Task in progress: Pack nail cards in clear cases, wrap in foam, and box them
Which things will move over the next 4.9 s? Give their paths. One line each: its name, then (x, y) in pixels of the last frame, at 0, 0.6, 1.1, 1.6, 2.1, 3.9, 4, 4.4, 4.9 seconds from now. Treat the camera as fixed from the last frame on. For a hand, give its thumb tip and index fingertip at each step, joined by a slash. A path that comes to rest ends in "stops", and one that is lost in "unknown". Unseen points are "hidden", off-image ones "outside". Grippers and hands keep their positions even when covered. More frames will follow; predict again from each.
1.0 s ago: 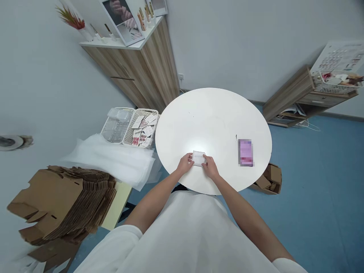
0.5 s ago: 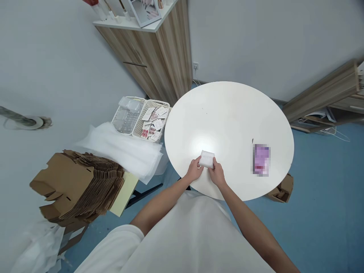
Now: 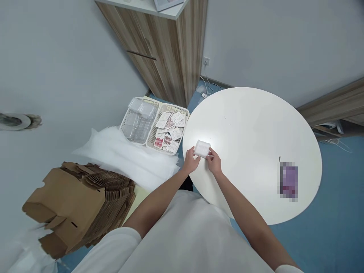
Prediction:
small clear plastic case: (202, 149) (195, 136) stops
flat brown cardboard box blank: (68, 205) (68, 205) (68, 205) (68, 205) (68, 205) (44, 214) (47, 211) (49, 209) (113, 199)
left hand: (199, 158)/(195, 148) (194, 154)/(190, 140) (193, 159)/(188, 145) (186, 182)/(184, 174) (116, 218)/(112, 211) (71, 237)/(78, 228) (73, 237)/(73, 230) (76, 238)/(30, 249) (83, 216)/(68, 210)
right hand: (208, 157)/(210, 148) (200, 143)/(203, 137) (206, 152)/(212, 143) (196, 173)/(195, 164) (139, 198)/(135, 190) (67, 207)/(80, 189) (69, 206)/(78, 195) (68, 202)/(71, 193) unknown

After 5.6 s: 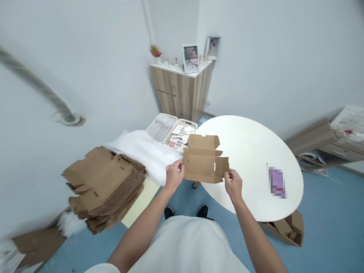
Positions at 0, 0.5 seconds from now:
flat brown cardboard box blank: (202, 160) (238, 172)
left hand: (183, 167)/(184, 160) (222, 175)/(221, 166)
right hand: (227, 172)/(224, 171) (257, 192)/(254, 189)

